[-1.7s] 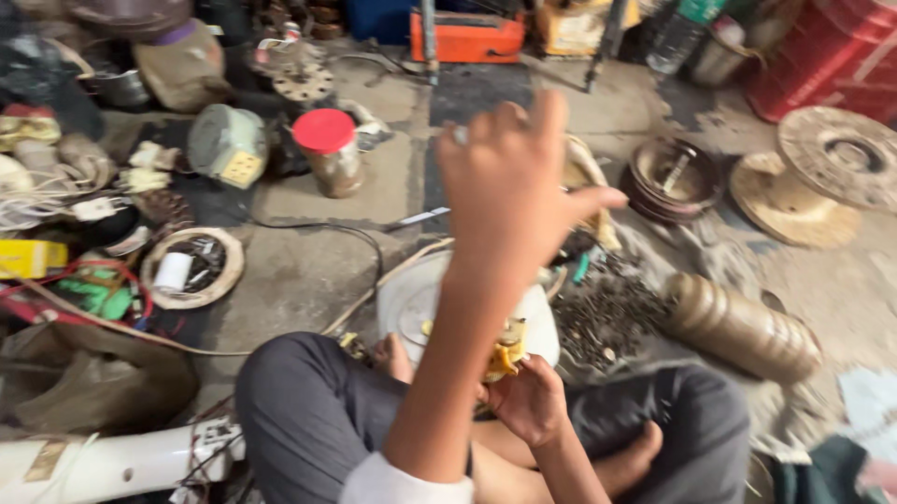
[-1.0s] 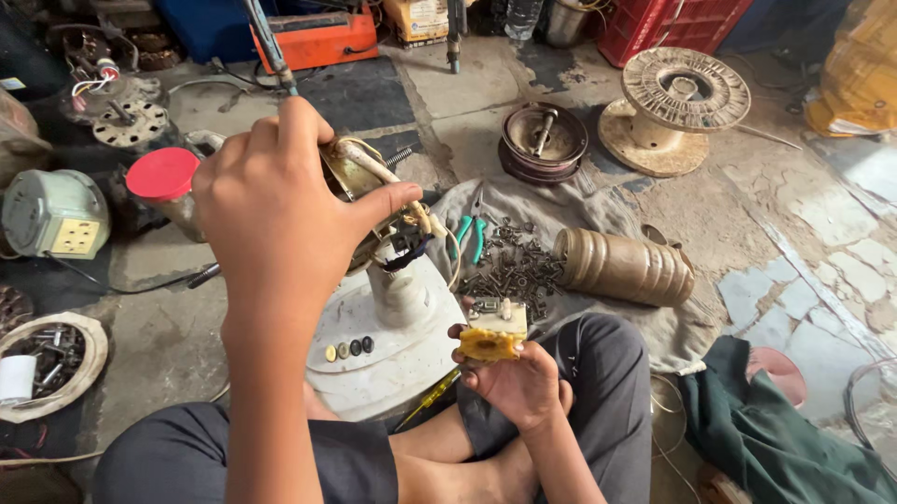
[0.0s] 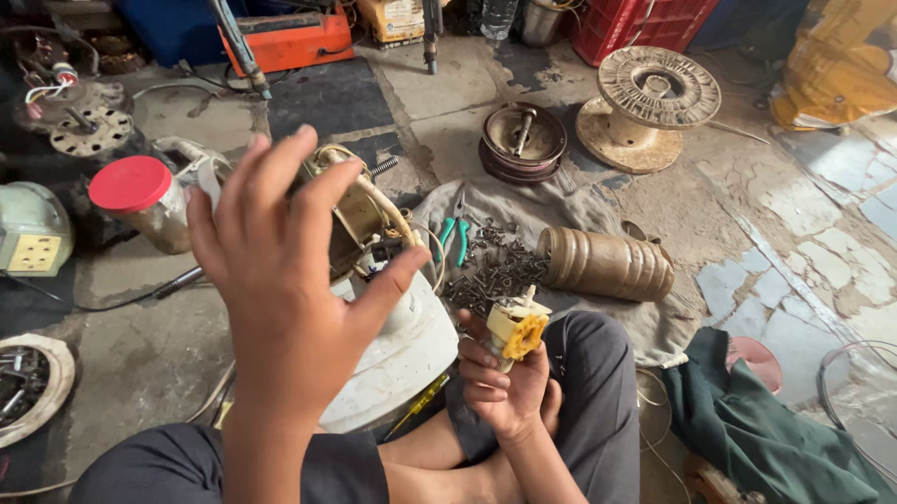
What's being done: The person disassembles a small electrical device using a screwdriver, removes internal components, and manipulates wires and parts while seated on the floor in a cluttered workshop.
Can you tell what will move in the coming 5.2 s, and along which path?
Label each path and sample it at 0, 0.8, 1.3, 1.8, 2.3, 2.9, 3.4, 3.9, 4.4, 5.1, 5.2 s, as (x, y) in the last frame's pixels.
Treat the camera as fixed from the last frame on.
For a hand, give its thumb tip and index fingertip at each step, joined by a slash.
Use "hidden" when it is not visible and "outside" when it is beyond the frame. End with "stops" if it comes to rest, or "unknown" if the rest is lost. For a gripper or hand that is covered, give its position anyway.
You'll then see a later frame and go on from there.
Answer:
cream plastic gearbox with yellow flange: (516, 330) (518, 325) (511, 324) (513, 324) (518, 328) (508, 350) (445, 443) outside outside outside outside
worn cream plastic gearbox: (234, 415) (234, 415) (234, 415) (234, 415) (234, 415) (234, 415) (234, 415) (232, 421) (307, 376) (111, 367) (111, 367)
left hand: (427, 243)/(347, 158) (420, 270)/(350, 198) (412, 281)/(351, 215) (418, 287)/(354, 224) (397, 320)/(345, 273) (471, 390)/(389, 337) (433, 483)/(383, 431) outside outside outside/(358, 490) outside/(371, 484)
right hand: (536, 336)/(466, 315) (535, 334)/(496, 334) (535, 338)/(485, 330) (536, 341)/(486, 323) (537, 349)/(487, 327) (529, 367)/(480, 348) (479, 387)/(462, 382) (248, 412)/(244, 393) (315, 374)/(302, 365) (442, 479)/(426, 458) (458, 476)/(443, 456)

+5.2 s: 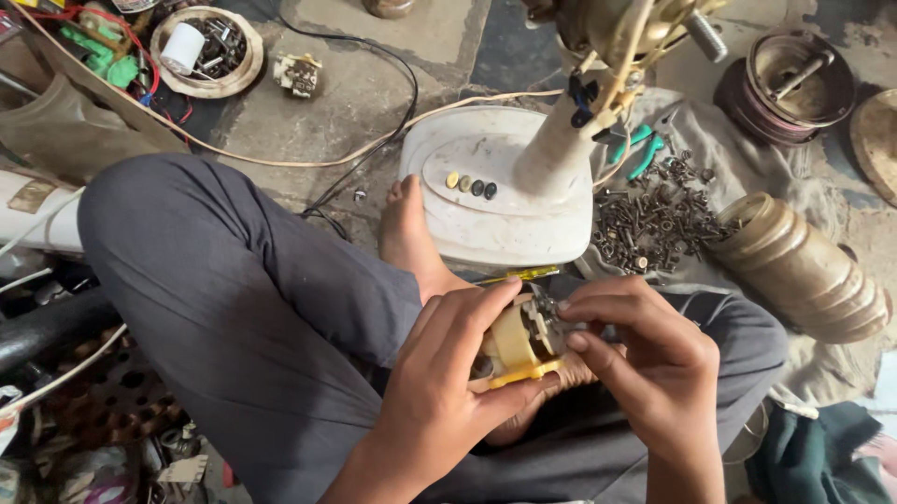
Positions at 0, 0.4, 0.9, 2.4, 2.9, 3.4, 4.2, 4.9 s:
cream plastic gearbox with yellow flange: (519, 342) (553, 353) (561, 333) (564, 349) (574, 366) (583, 358) (581, 354) (579, 352)
left hand: (537, 384)/(513, 282) (574, 401)/(553, 282) (578, 388)/(573, 241) (613, 398)/(560, 297) (589, 416)/(571, 324) (597, 399)/(640, 286) (606, 411)/(614, 305) (606, 410)/(603, 312)
right hand: (572, 342)/(572, 314) (599, 343)/(604, 322) (594, 338)/(603, 325) (608, 353)/(614, 339) (605, 372)/(622, 356) (620, 371)/(638, 353) (624, 374)/(627, 354) (626, 371)/(640, 359)

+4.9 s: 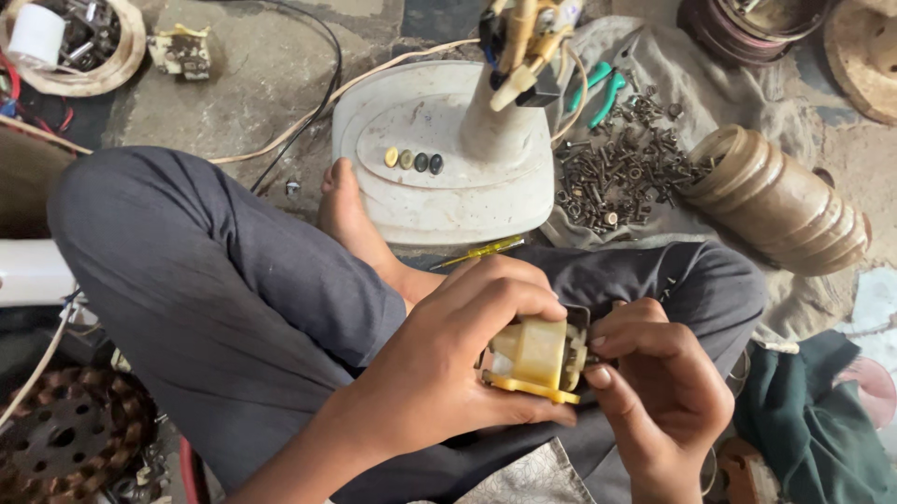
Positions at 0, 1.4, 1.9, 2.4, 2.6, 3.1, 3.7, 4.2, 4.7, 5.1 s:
cream plastic gearbox with yellow flange: (534, 356) (468, 386) (452, 351) (403, 317) (404, 315) (401, 317) (402, 319) (401, 321) (406, 328) (411, 338)
yellow screwdriver: (485, 251) (485, 251) (473, 258) (532, 270) (538, 299) (532, 285) (534, 291) (529, 303) (513, 303) (519, 318)
left hand: (567, 424)/(552, 316) (469, 390)/(478, 366) (471, 377)/(459, 316) (432, 352)/(423, 288) (430, 350)/(424, 290) (427, 356)/(427, 293) (426, 360)/(428, 298) (423, 363)/(428, 299) (435, 368)/(430, 297) (443, 373)/(421, 305)
right hand: (589, 368)/(604, 351) (499, 401)/(529, 396) (490, 255)/(531, 252) (566, 277)/(574, 255) (563, 310)/(584, 282) (555, 297)/(586, 265) (560, 299)/(576, 279) (561, 320)/(580, 308) (557, 330)/(536, 285) (546, 334)/(531, 302)

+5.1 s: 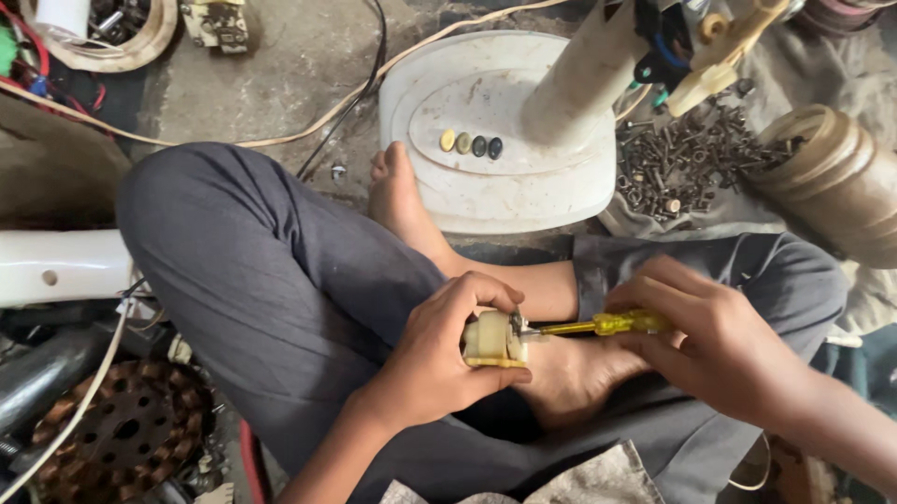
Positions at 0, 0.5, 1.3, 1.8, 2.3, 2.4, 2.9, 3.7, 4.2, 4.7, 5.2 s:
cream plastic gearbox with yellow flange: (493, 340) (500, 340) (503, 345) (502, 349) (504, 350) (504, 353) (504, 364) (501, 348) (543, 362) (549, 376) (528, 376)
yellow screwdriver: (614, 323) (611, 322) (593, 348) (577, 350) (584, 349) (587, 349) (591, 364) (575, 355) (660, 355) (724, 370) (667, 320)
left hand: (526, 375)/(505, 306) (530, 375)/(513, 310) (527, 377)/(516, 319) (526, 384)/(517, 324) (525, 385)/(517, 326) (526, 386)/(517, 325) (523, 392)/(521, 337) (526, 379)/(512, 321) (497, 324)/(517, 305) (485, 314)/(532, 322) (553, 436)/(518, 322)
right hand: (630, 336)/(614, 303) (618, 344)/(612, 310) (589, 360)/(593, 352) (590, 361)/(595, 366) (592, 348)/(597, 368) (597, 354)/(598, 343) (587, 366)/(599, 384) (588, 346)/(605, 380) (603, 378)/(612, 341) (601, 384)/(612, 334) (662, 357)/(622, 312)

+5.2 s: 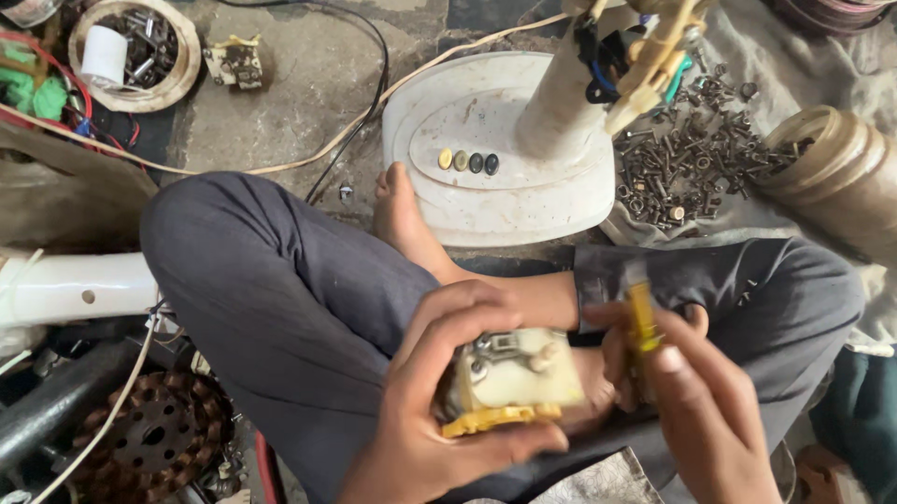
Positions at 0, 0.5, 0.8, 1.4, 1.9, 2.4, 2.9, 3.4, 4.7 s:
cream plastic gearbox with yellow flange: (507, 381) (439, 409) (420, 407) (412, 412) (409, 411) (413, 408) (426, 415) stops
yellow screwdriver: (643, 325) (486, 359) (494, 376) (509, 382) (508, 380) (500, 382) (518, 392) (521, 404) (533, 381)
left hand: (534, 440)/(495, 328) (469, 448)/(442, 376) (450, 416)/(428, 354) (444, 427)/(429, 365) (441, 426)/(428, 368) (438, 416)/(417, 365) (446, 421)/(430, 369) (444, 426)/(431, 376) (445, 433)/(434, 385)
right hand: (651, 363)/(613, 318) (487, 382)/(474, 368) (505, 401)/(489, 363) (525, 400)/(507, 359) (524, 398)/(504, 354) (519, 391)/(520, 393) (521, 381)/(519, 411) (518, 389)/(521, 427) (525, 404)/(537, 387)

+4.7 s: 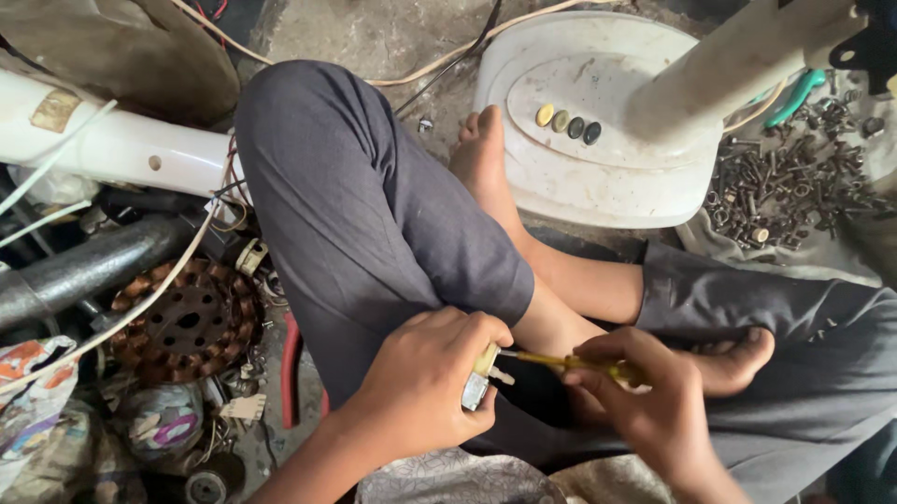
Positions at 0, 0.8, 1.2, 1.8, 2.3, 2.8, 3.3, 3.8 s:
cream plastic gearbox with yellow flange: (479, 377) (481, 389) (479, 378) (483, 383) (478, 361) (483, 369) (460, 372) (476, 375)
yellow screwdriver: (583, 365) (563, 395) (544, 374) (558, 377) (570, 365) (568, 359) (564, 361) (620, 361)
left hand: (492, 392)/(499, 342) (493, 396)/(503, 351) (492, 394)/(500, 347) (491, 397)/(499, 353) (496, 383)/(498, 321) (502, 386)/(492, 337) (483, 385)/(471, 333) (485, 361)/(494, 318)
right hand: (570, 385)/(585, 372) (562, 375)/(553, 417) (564, 381)/(560, 398) (560, 391)/(571, 370) (579, 343)/(575, 392) (567, 373)/(579, 349) (565, 341)/(582, 393) (670, 362)/(604, 388)

